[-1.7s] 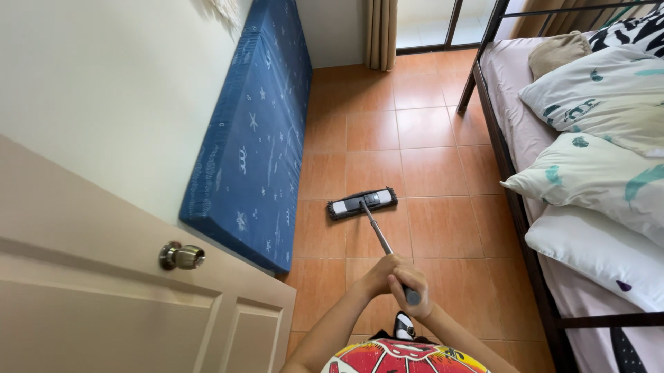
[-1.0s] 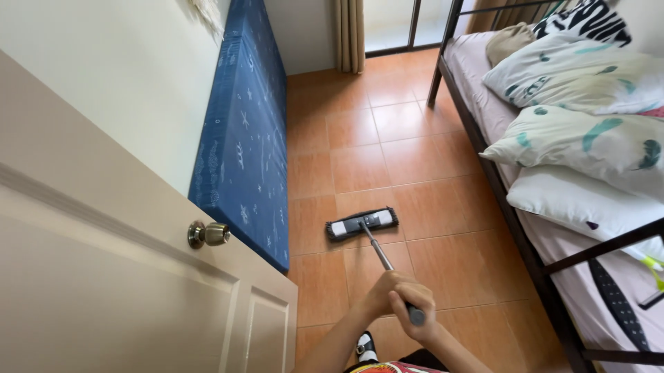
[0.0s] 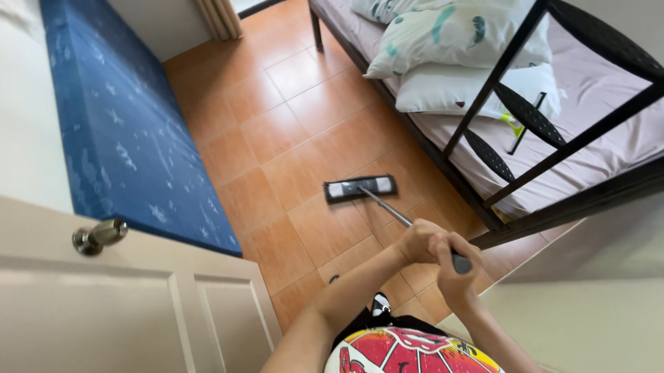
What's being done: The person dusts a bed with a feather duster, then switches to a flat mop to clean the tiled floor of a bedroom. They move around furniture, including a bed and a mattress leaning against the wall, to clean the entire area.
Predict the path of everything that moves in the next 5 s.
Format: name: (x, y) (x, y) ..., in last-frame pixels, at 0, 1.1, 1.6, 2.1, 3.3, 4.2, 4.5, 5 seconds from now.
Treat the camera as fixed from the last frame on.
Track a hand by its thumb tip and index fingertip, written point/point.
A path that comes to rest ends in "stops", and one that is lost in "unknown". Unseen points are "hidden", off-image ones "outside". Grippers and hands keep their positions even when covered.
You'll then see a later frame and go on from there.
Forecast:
flat mop with gray handle: (380, 201) (419, 262) (438, 285) (459, 315) (431, 300) (438, 170) (429, 165) (401, 164)
left hand: (451, 246)/(447, 243) (422, 355)/(413, 346) (426, 370)/(424, 358) outside outside (447, 246)/(443, 241) (427, 242)/(424, 235) (412, 248)/(408, 243)
right hand: (437, 236)/(435, 247) (397, 346)/(392, 365) (415, 370)/outside outside outside (441, 227)/(443, 240) (418, 220)/(422, 232) (394, 227)/(403, 238)

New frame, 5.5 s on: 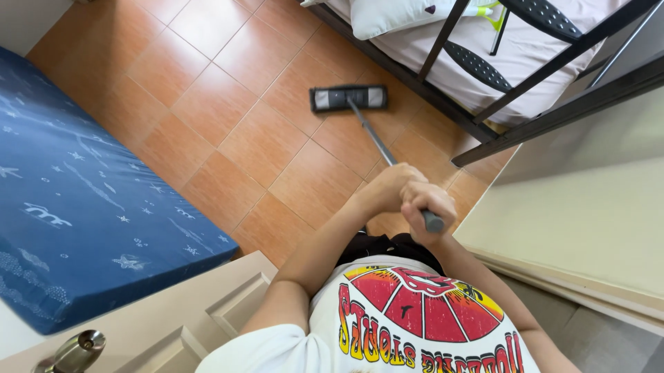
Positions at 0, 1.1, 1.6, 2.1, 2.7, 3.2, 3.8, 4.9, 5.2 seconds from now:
flat mop with gray handle: (364, 122) (326, 109) (305, 87) (252, 11) outside outside outside outside outside
left hand: (421, 203)/(416, 197) (394, 170)/(387, 165) (381, 156)/(374, 150) (333, 64)/(326, 64) outside outside outside outside outside
right hand: (405, 201)/(413, 210) (378, 168)/(382, 175) (358, 145)/(364, 150) (303, 46)/(308, 51) outside outside outside outside outside

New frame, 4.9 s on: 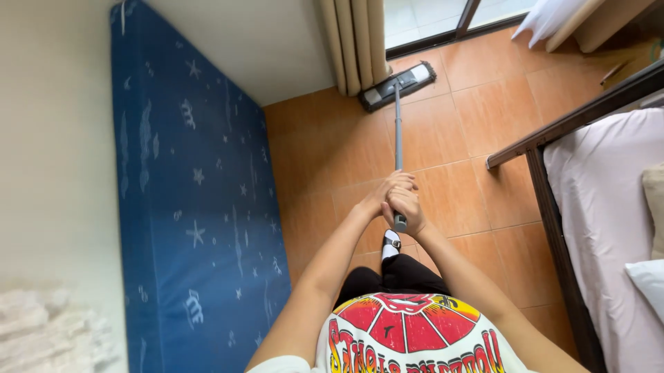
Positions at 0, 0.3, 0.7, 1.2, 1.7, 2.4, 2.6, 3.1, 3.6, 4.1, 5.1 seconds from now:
flat mop with gray handle: (398, 120) (390, 97) (408, 95) (454, 93) (511, 7) outside outside outside (476, 38) (374, 80) (425, 145)
left hand: (407, 197)/(412, 190) (399, 171)/(397, 165) (434, 157)/(425, 156) (427, 180)/(413, 164) (451, 90)/(452, 81) outside outside (473, 43)/(463, 38) (484, 136)/(489, 133) (421, 152)/(405, 159) (469, 211)/(457, 208)
right hand: (381, 200)/(393, 209) (381, 173)/(388, 182) (421, 158)/(414, 164) (410, 147)/(402, 161) (439, 37)/(432, 47) outside outside outside (492, 97)/(480, 115) (376, 159)/(392, 170) (468, 236)/(477, 242)

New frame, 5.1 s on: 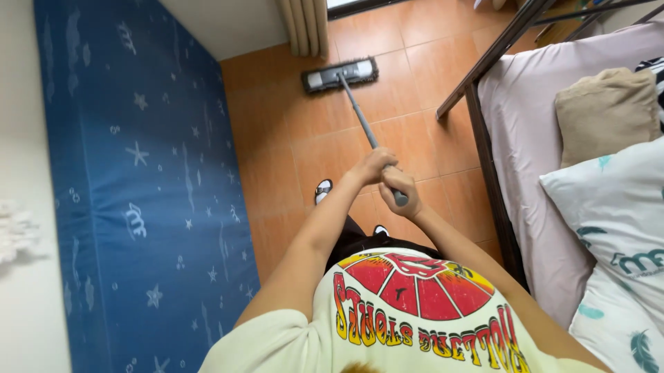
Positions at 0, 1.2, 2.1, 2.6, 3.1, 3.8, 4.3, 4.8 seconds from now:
flat mop with gray handle: (356, 108) (319, 0) outside (334, 48) (335, 66) (269, 44) (203, 26) (193, 25)
left hand: (398, 173)/(388, 170) (375, 61)/(362, 63) (372, 52)/(361, 59) (383, 113)/(373, 107) (382, 145)/(374, 140) (326, 113)/(322, 109) (277, 92)/(274, 86) (255, 96)/(251, 94)
right hand: (384, 186)/(391, 191) (350, 47)/(351, 50) (346, 39)/(353, 46) (363, 95)/(371, 102) (363, 140)/(371, 143) (298, 100)/(310, 106) (226, 70)/(238, 77) (211, 82)/(215, 82)

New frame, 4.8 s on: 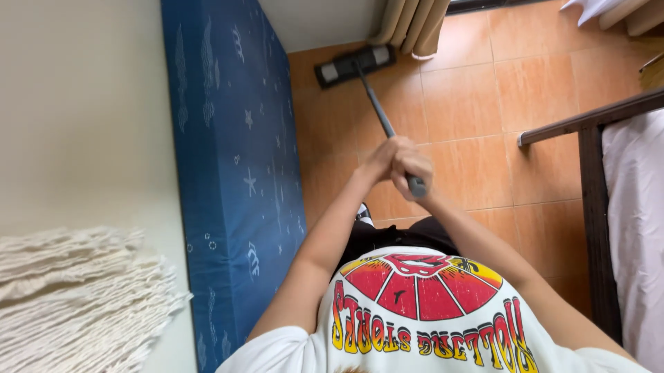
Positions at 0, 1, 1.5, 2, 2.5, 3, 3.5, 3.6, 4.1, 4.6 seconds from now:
flat mop with gray handle: (370, 93) (356, 116) (384, 204) (410, 241) (412, 307) outside outside outside outside outside
left hand: (412, 171)/(408, 167) (398, 197)/(390, 191) (430, 254)/(427, 248) (449, 290)/(440, 287) (447, 364)/(439, 355) outside outside outside outside outside
right hand: (397, 175)/(404, 179) (383, 206)/(391, 212) (414, 270)/(426, 282) (437, 315)/(448, 325) outside outside outside outside outside outside

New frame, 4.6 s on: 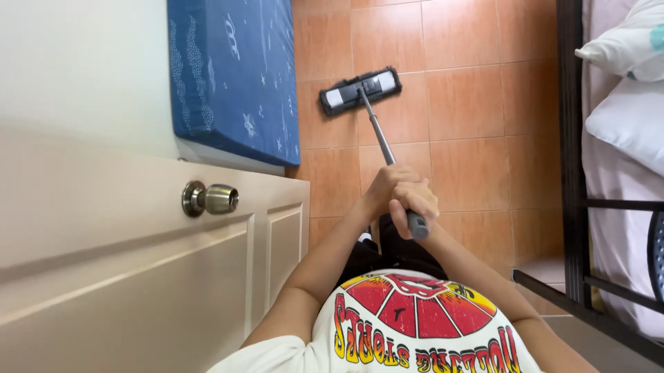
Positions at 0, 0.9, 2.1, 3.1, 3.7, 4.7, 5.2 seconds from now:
flat mop with gray handle: (373, 119) (409, 265) outside outside outside outside outside
left hand: (422, 183)/(415, 187) (462, 310)/(451, 312) outside outside outside outside outside
right hand: (394, 195)/(402, 206) (436, 350)/(450, 363) outside outside outside outside outside

